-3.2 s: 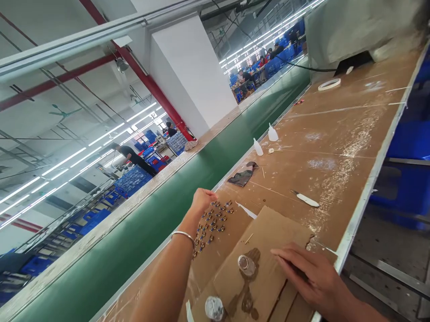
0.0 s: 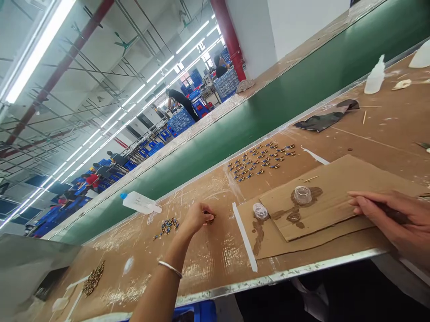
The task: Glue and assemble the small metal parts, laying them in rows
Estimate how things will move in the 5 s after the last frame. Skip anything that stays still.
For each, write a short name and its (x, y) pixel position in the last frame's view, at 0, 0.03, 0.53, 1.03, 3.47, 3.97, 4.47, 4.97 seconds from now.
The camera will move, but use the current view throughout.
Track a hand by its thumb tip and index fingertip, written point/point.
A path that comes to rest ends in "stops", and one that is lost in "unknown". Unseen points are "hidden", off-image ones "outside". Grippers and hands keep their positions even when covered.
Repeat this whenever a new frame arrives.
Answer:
small gold and blue metal part: hidden hidden hidden hidden hidden (160, 236) (187, 237) (220, 217)
left hand: (214, 213)/(212, 216) (214, 213)/(212, 216) (214, 215)/(211, 217) (201, 229)/(203, 232) (161, 239)/(158, 238) (163, 234)/(160, 234) (184, 238)/(183, 235) (222, 223)/(213, 219)

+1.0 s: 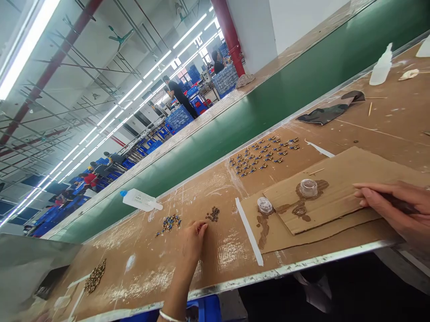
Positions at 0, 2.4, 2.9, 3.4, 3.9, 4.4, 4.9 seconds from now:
small gold and blue metal part: hidden hidden (162, 233) (190, 233) (224, 212) (249, 197) (287, 180)
left hand: (204, 225)/(206, 227) (162, 236)/(160, 235) (164, 231)/(162, 231) (187, 234)/(186, 231) (227, 218)/(217, 214) (254, 203)/(237, 197) (289, 186)/(277, 179)

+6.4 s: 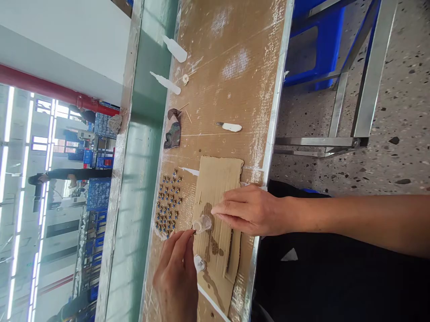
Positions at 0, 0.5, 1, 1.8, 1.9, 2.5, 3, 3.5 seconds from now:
small gold and blue metal part: (194, 232) (195, 232) outside outside outside (213, 321) stops
left hand: (190, 239)/(192, 233) (190, 240)/(194, 233) outside outside outside outside outside outside/(217, 320)
right hand: (221, 216)/(217, 214) (221, 217)/(217, 214) (224, 220)/(215, 220) (221, 231)/(216, 233) (221, 232)/(217, 232) (223, 228)/(217, 230) stops

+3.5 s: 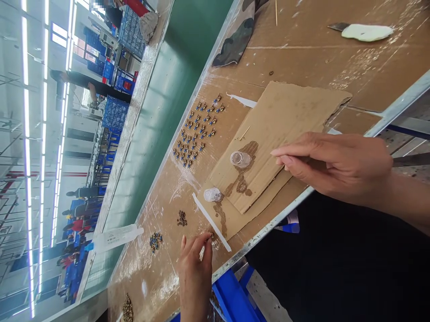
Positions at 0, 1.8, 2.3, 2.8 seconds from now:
small gold and blue metal part: (211, 235) (249, 287) (246, 281) hidden
right hand: (287, 157)/(275, 157) (256, 289)/(250, 286) (252, 288)/(247, 282) (262, 260)/(249, 264)

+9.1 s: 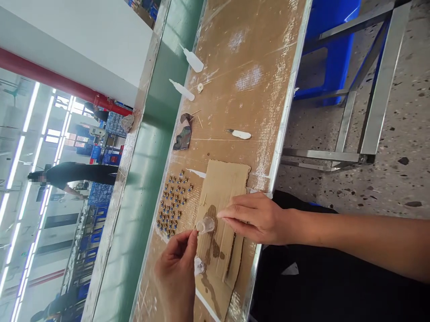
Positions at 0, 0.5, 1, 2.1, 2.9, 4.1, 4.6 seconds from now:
small gold and blue metal part: (198, 231) (199, 230) (189, 246) outside outside outside outside
left hand: (198, 232)/(194, 234) (200, 231)/(196, 234) (191, 250)/(186, 252) outside outside outside outside
right hand: (227, 221)/(222, 219) (228, 221)/(222, 219) (230, 220)/(222, 219) (225, 234)/(220, 233) (225, 232)/(221, 232) (227, 235)/(218, 240) outside

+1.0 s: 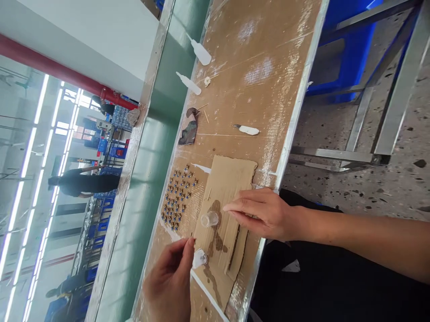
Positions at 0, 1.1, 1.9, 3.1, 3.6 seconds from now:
small gold and blue metal part: (193, 238) (204, 316) (207, 317) outside outside
left hand: (196, 242)/(190, 243) (204, 320)/outside (204, 318)/outside outside outside
right hand: (235, 214)/(227, 213) (229, 228)/(224, 227) (230, 226)/(225, 226) (231, 228)/(222, 233) outside

